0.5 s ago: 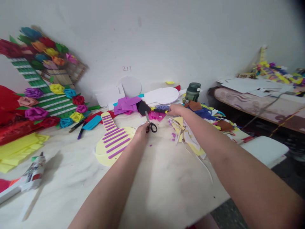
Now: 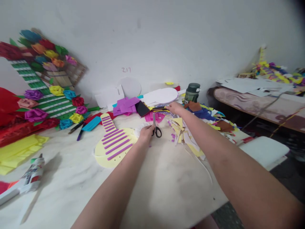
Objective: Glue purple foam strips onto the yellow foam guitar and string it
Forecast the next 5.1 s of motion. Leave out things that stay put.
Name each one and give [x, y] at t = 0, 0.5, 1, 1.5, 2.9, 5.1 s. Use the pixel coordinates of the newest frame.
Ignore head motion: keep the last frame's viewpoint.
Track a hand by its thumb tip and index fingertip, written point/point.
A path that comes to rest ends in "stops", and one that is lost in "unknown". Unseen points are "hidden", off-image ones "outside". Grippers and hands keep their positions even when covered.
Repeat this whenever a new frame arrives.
black-handled scissors: [155, 130] [160, 133] [159, 135] stops
black smartphone: [142, 109] [142, 109] [142, 109] [142, 109] [138, 107] [157, 100]
right hand: [165, 108]/[169, 110] [166, 118]/[167, 114] [166, 115]/[163, 113] [162, 115]/[162, 112] [140, 116]/[142, 104] unknown

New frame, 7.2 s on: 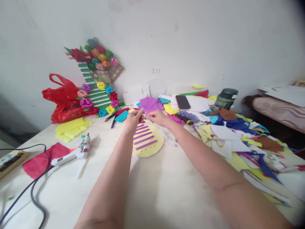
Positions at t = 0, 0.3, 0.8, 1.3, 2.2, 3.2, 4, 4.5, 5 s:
white string: [168, 135] [144, 121] [158, 129] [163, 134] [167, 130] [141, 132] [141, 131] [143, 133] [148, 132]
left hand: [144, 109]/[144, 114] [139, 112]/[142, 119] [113, 132]/[114, 132] [123, 139]/[123, 141] [109, 132]/[111, 134] [122, 121]/[124, 124] [124, 125]/[124, 127] [129, 126]/[130, 129] [140, 135]/[139, 137]
right hand: [146, 117]/[152, 121] [147, 123]/[146, 126] [157, 129]/[156, 132] [161, 130]/[160, 132] [169, 125]/[167, 126] [148, 141]/[142, 135] [158, 142]/[149, 135] [150, 138]/[144, 134] [153, 124]/[153, 129]

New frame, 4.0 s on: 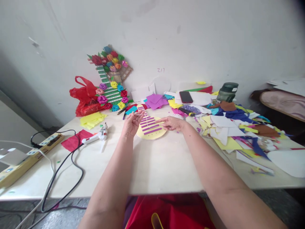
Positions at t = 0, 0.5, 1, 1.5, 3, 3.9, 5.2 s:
white string: [148, 120] [150, 121] [154, 120] [155, 118] [156, 118] [154, 116] [160, 117]
left hand: [135, 112]/[135, 115] [139, 113]/[139, 115] [148, 120]/[146, 122] [146, 119]/[147, 120] [159, 122]/[155, 119] [160, 122]/[155, 118] [148, 117]/[146, 121]
right hand: [162, 127]/[155, 123] [155, 123]/[150, 121] [158, 112]/[158, 116] [162, 110]/[159, 115] [157, 113]/[151, 114] [156, 112]/[149, 112] [165, 113]/[163, 118]

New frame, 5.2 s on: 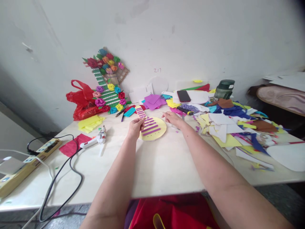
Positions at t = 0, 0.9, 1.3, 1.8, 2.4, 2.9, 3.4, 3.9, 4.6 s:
white string: [158, 117] [151, 120] [153, 120] [158, 119] [162, 116] [161, 114] [159, 118] [165, 119] [167, 119]
left hand: [146, 118]/[144, 122] [148, 119]/[147, 121] [151, 121]/[150, 123] [157, 126]/[155, 130] [158, 129]/[156, 134] [154, 122]/[155, 124] [160, 127]/[159, 126] [162, 129]/[159, 132] [138, 120]/[137, 120]
right hand: [163, 113]/[162, 118] [155, 123]/[151, 121] [157, 120]/[153, 119] [159, 112]/[160, 118] [164, 108]/[161, 114] [162, 109]/[160, 115] [162, 105]/[159, 110] [174, 99]/[166, 106] [165, 113]/[167, 115]

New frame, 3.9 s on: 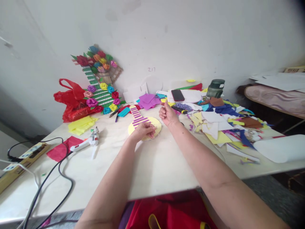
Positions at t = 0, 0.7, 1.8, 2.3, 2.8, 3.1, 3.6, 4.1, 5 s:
yellow foam guitar with purple stripes: [144, 125] [144, 125] [139, 119] [137, 116] [137, 110] [130, 108] [127, 110] [125, 110] [127, 110]
white string: [160, 118] [162, 118] [161, 120] [161, 120] [160, 115] [156, 114] [150, 117] [149, 117] [148, 118]
left hand: [157, 129]/[154, 132] [132, 120]/[132, 120] [126, 119]/[126, 119] [122, 116]/[128, 114] [139, 123]/[137, 116] [137, 121]/[135, 116] stops
right hand: [168, 98]/[160, 105] [160, 112]/[162, 114] [159, 112]/[160, 117] [154, 113]/[155, 116] [158, 109]/[156, 114] [156, 112]/[156, 112] [149, 116]/[152, 118] [150, 118]/[149, 119] [149, 119]/[148, 120]

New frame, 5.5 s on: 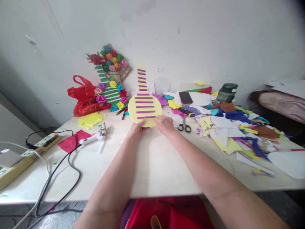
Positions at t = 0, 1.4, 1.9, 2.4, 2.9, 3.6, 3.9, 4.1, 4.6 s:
yellow foam guitar with purple stripes: [144, 106] [146, 110] [142, 109] [142, 108] [132, 108] [139, 109] [144, 110] stops
white string: [155, 118] [158, 115] [158, 115] [149, 124] [148, 120] [151, 123] stops
left hand: [146, 120]/[146, 115] [144, 119]/[145, 116] [138, 116]/[140, 113] [136, 116]/[141, 113] [129, 117]/[132, 112] [139, 118]/[140, 113] [142, 119]/[143, 115] [141, 118]/[140, 114] [141, 118]/[139, 113]
right hand: [156, 120]/[155, 122] [158, 112]/[159, 118] [160, 113]/[158, 118] [148, 126]/[148, 127] [154, 125]/[154, 126] [155, 131]/[154, 129] [150, 119]/[150, 123] [151, 118]/[149, 120] [151, 118]/[148, 119]

